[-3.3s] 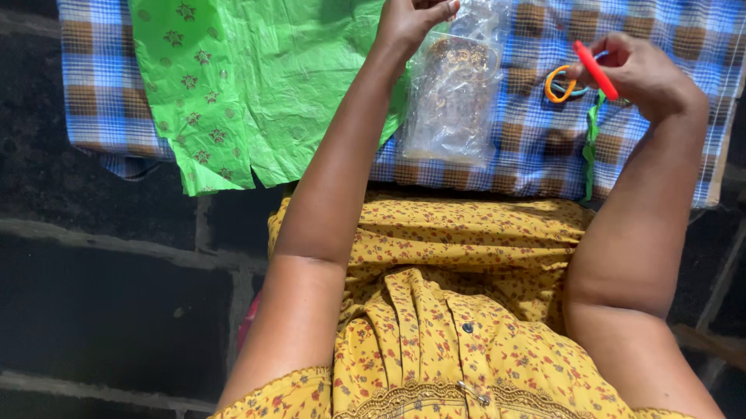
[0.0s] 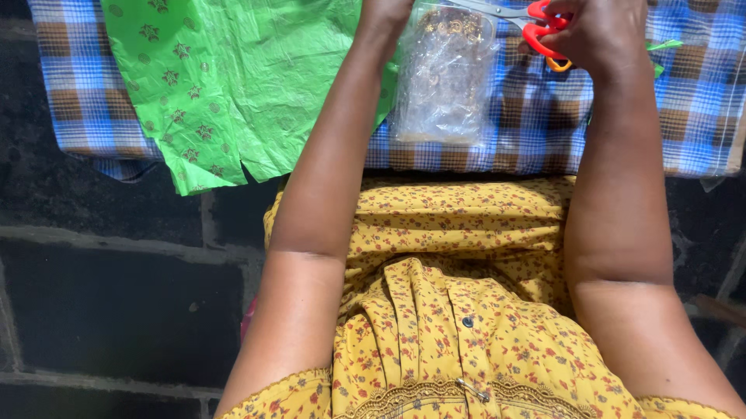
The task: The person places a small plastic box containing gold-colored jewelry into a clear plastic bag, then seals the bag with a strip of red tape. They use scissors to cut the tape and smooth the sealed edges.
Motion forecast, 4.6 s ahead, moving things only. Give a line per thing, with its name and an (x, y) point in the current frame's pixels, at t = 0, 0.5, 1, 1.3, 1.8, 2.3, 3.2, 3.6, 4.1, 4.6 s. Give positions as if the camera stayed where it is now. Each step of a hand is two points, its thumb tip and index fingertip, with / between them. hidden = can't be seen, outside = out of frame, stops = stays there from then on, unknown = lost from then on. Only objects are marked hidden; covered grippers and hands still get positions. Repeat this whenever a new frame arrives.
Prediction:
red-handled scissors: (527, 20) (596, 27) (591, 27) (575, 36) (587, 26) stops
small roll of red tape: hidden hidden hidden (338, 26) (328, 48) stops
right hand: (543, 39)/(557, 12) (578, 57)/(614, 33) (590, 41)/(617, 32) (594, 33)/(597, 26) outside outside (493, 5)/outside (488, 17)/outside (495, 11)/outside (490, 15)/(494, 10)

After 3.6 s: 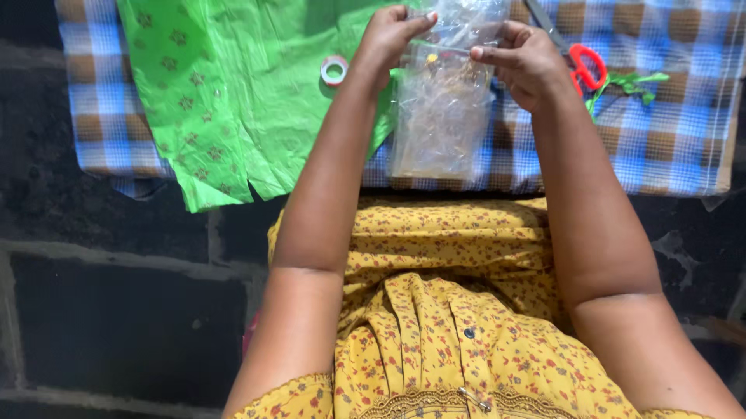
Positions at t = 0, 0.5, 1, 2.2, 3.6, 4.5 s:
small roll of red tape: (335, 72) (335, 72) (335, 72) (335, 72) (335, 72) (363, 37)
clear plastic bag with jewelry box: (443, 105) (443, 102) (444, 108) (445, 109) (461, 111) (462, 118)
left hand: (434, 17)/(426, 27) (428, 28)/(427, 14) (427, 46)/(434, 39) (438, 97)/(445, 59) (470, 75)/(471, 72) (472, 74)/(473, 72)
right hand: (475, 51)/(476, 30) (481, 45)/(487, 31) (477, 49)/(480, 44) (465, 84)/(454, 65) (524, 58)/(518, 42) (384, 23)/(388, 18)

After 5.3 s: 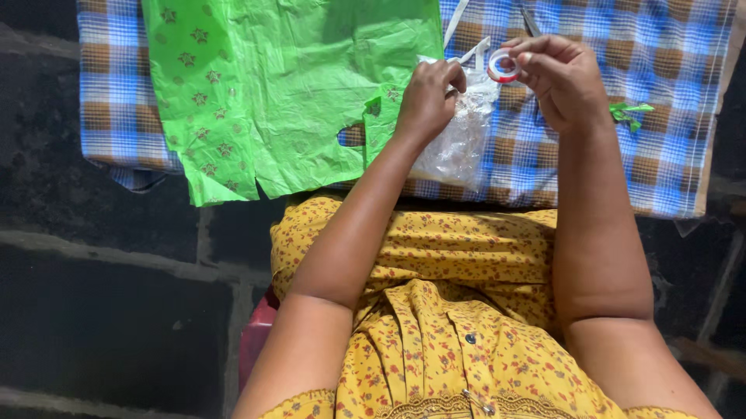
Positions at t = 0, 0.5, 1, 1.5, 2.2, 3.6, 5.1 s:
small roll of red tape: (504, 65) (494, 84) (488, 77) (486, 77) (483, 79) (479, 80) (479, 102)
left hand: (452, 91)/(455, 87) (445, 91)/(452, 82) (450, 82)/(451, 77) (457, 93)/(460, 84) (456, 78)/(457, 76) (469, 75)/(456, 66) (465, 80)/(459, 74)
right hand: (521, 55)/(519, 47) (504, 66)/(501, 68) (496, 59)/(500, 57) (493, 59)/(497, 57) (489, 60)/(495, 60) (478, 82)/(481, 70) (477, 108)/(475, 84)

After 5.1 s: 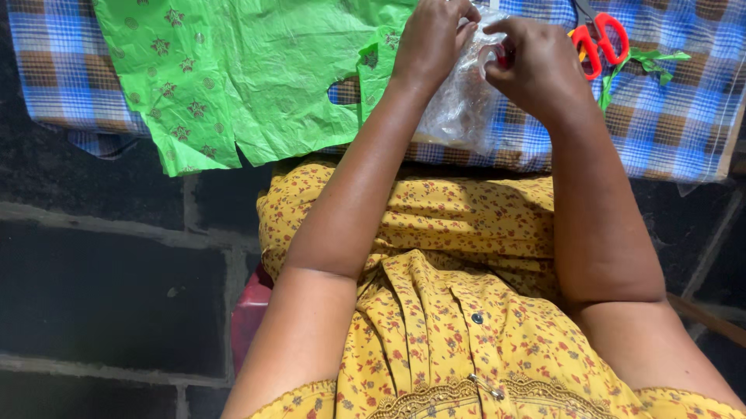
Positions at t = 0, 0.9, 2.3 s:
left hand: (476, 25)/(470, 19) (477, 39)/(469, 11) (475, 52)/(466, 11)
right hand: (491, 62)/(490, 32) (483, 77)/(485, 49) (479, 63)/(500, 40)

